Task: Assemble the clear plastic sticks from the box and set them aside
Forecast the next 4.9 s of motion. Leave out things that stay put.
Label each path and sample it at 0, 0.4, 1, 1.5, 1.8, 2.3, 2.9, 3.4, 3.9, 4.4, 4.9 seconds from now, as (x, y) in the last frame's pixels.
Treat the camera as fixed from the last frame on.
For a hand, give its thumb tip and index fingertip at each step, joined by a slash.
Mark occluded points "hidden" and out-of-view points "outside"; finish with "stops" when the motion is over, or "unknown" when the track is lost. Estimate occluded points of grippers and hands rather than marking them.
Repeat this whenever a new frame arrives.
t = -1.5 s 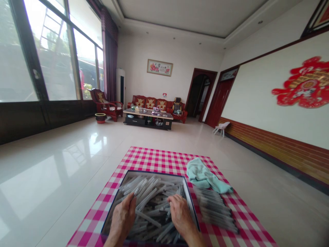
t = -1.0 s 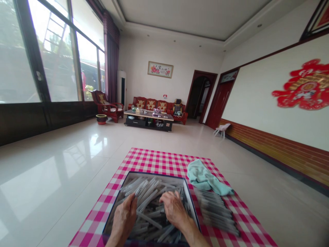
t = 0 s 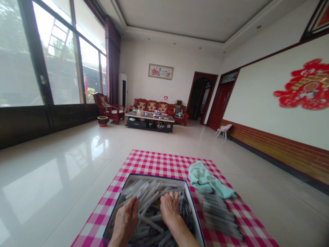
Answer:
clear plastic pen barrel: (136, 198) (136, 199) (148, 197) (157, 203) (157, 204) (157, 207) (159, 213) (158, 214) (166, 202) (214, 202) (213, 214)
left hand: (136, 201)/(138, 198) (136, 201)/(138, 198) (147, 202)/(150, 198) (154, 208)/(159, 202) (153, 209)/(159, 204) (155, 207)/(155, 219) (156, 212)/(154, 225) (155, 212)/(155, 223) (155, 209)/(158, 215) (154, 208)/(157, 204) (151, 207)/(154, 206)
right hand: (165, 202)/(161, 202) (164, 203)/(160, 201) (164, 198)/(162, 193) (166, 196)/(165, 196) (165, 197)/(164, 196) (162, 202)/(162, 203) (162, 204)/(161, 216) (159, 205)/(161, 216) (164, 203)/(162, 201) (213, 198)/(210, 191) (222, 218)/(213, 214)

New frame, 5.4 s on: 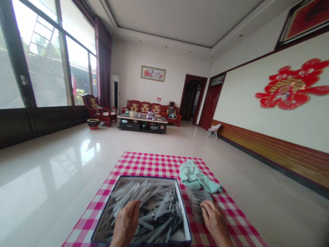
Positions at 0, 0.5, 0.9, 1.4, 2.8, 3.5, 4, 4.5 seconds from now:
clear plastic pen barrel: (162, 204) (162, 205) (159, 209) (146, 208) (152, 200) (131, 216) (156, 191) (157, 192)
thin pen ink refill: hidden hidden hidden hidden hidden (179, 189) (179, 182) (169, 188)
left hand: (138, 203)/(142, 203) (137, 203)/(142, 203) (138, 203)/(142, 203) (144, 206)/(146, 207) (149, 201)/(151, 197) (155, 209)/(158, 202) (156, 193)/(158, 190) (157, 196)/(160, 189)
right hand: (203, 206)/(200, 206) (166, 210)/(162, 211) (165, 209)/(161, 209) (152, 211)/(147, 208) (163, 212)/(158, 213) (186, 189)/(184, 187) (189, 177)/(186, 178) (183, 181)/(179, 182)

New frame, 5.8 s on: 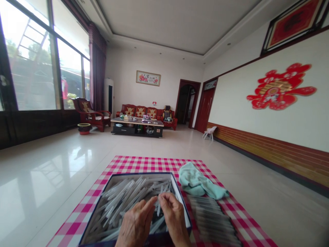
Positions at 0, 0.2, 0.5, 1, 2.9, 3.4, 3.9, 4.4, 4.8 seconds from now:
clear plastic pen barrel: (153, 202) (153, 201) (147, 196) (143, 198) hidden (130, 193) (137, 194) (146, 198) (148, 201)
left hand: (152, 208)/(157, 199) (151, 207)/(156, 198) (148, 201)/(151, 193) (146, 197)/(148, 193) unknown
right hand: (161, 196)/(159, 199) (158, 198)/(155, 201) (167, 189)/(162, 190) (166, 208)/(159, 210) (155, 198)/(155, 201) unknown

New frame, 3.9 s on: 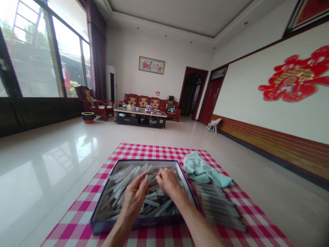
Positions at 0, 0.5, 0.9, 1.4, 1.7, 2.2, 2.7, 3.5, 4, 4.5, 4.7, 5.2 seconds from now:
clear plastic pen barrel: (144, 179) (153, 183) (155, 186) (155, 185) (155, 186) (155, 187) (155, 186) (158, 243) outside stops
small dark pen tip: hidden (161, 178) (160, 183) (161, 180) (160, 182) (159, 184) (158, 183) (173, 239) hidden hidden hidden hidden
left hand: (149, 177)/(149, 175) (156, 185)/(157, 183) (158, 187)/(160, 186) (158, 187)/(160, 186) (157, 187)/(159, 186) (158, 189)/(160, 191) (157, 188)/(160, 191) (167, 244)/(170, 232) outside/(168, 243) outside outside outside
right hand: (157, 177)/(157, 178) (164, 179)/(161, 176) (163, 182)/(161, 179) (165, 180)/(163, 177) (162, 183)/(161, 179) (160, 185)/(159, 181) (159, 185)/(157, 183) (175, 241)/(171, 237) (175, 236)/outside (175, 243)/outside (175, 236)/outside (175, 238)/(170, 245)

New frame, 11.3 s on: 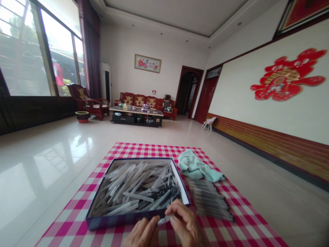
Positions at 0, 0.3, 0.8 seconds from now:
left hand: (156, 229)/(158, 217) (156, 230)/(159, 219) (155, 230)/(159, 225)
right hand: (172, 217)/(167, 218) (173, 220)/(168, 221) (170, 226)/(165, 223)

